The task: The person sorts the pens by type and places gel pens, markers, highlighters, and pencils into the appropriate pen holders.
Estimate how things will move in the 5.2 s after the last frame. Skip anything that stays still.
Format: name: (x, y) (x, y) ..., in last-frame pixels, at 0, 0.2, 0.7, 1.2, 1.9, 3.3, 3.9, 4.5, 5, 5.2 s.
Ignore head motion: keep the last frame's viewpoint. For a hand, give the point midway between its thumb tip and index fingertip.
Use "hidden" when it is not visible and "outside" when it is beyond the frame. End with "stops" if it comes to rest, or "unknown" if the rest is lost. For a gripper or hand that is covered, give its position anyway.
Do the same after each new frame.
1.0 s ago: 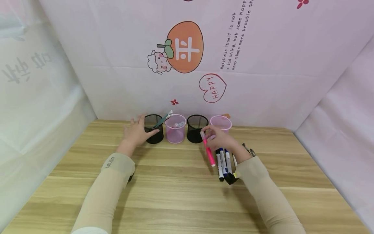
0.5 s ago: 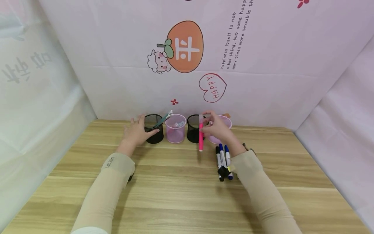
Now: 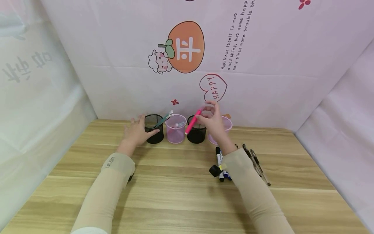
pink highlighter: (194, 120) (194, 116) (193, 113) (188, 117) (180, 127) hidden hidden hidden hidden hidden
right hand: (205, 109) (206, 106) (207, 106) (200, 111) (194, 117) (211, 136) (217, 143) (221, 147) (218, 146) (215, 148)

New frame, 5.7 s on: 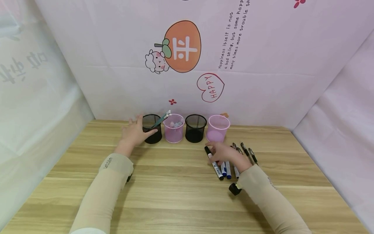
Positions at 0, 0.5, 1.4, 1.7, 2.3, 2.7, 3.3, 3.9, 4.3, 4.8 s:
white marker with black cap: (214, 163) (214, 163) (214, 161) (214, 156) (216, 140) (213, 124) (215, 109) (206, 119) (201, 126) (199, 124)
right hand: (211, 153) (211, 154) (210, 151) (211, 146) (215, 129) (217, 114) (224, 102) (216, 112) (213, 117) (215, 117)

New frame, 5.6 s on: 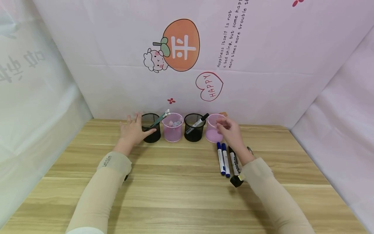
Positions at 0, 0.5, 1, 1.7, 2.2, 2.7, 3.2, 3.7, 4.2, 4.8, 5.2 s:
white marker with blue cap: (221, 159) (221, 159) (221, 159) (221, 159) (217, 159) (216, 158) (216, 158) (217, 159) (218, 155) (219, 147) (218, 140)
right hand: (220, 123) (222, 132) (221, 138) (221, 140) (216, 143) (215, 148) (214, 148) (215, 149) (215, 143) (218, 135) (218, 127)

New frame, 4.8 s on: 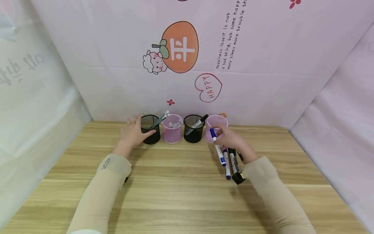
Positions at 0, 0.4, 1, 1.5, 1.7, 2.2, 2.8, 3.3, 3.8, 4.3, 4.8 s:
white marker with blue cap: (218, 148) (217, 141) (212, 127) (212, 116) (213, 114) (208, 117) (198, 125) stops
right hand: (217, 136) (217, 128) (217, 114) (222, 107) (223, 106) (218, 110) (212, 115) (216, 117) (220, 123) (225, 126) (231, 131)

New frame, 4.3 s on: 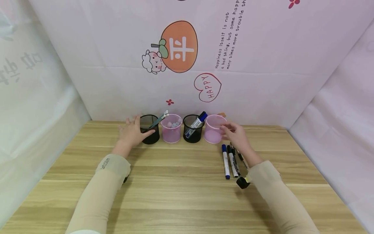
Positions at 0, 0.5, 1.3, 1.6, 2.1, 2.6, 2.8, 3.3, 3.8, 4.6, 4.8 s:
white marker with blue cap: (226, 162) (226, 162) (226, 162) (226, 162) (224, 162) (223, 162) (223, 162) (221, 162) (223, 161) (226, 157) (227, 154)
right hand: (225, 126) (230, 131) (229, 140) (229, 142) (224, 143) (221, 148) (221, 149) (219, 150) (221, 149) (225, 144) (225, 141)

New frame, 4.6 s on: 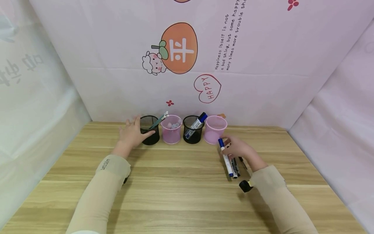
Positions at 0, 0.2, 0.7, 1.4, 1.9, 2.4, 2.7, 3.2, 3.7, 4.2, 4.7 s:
white marker with blue cap: (226, 158) (226, 155) (225, 146) (212, 128) (209, 117) (211, 115) (207, 117) (200, 126) stops
right hand: (224, 145) (225, 141) (225, 132) (219, 115) (219, 108) (221, 107) (218, 110) (212, 115) (214, 116) (223, 117) (233, 121)

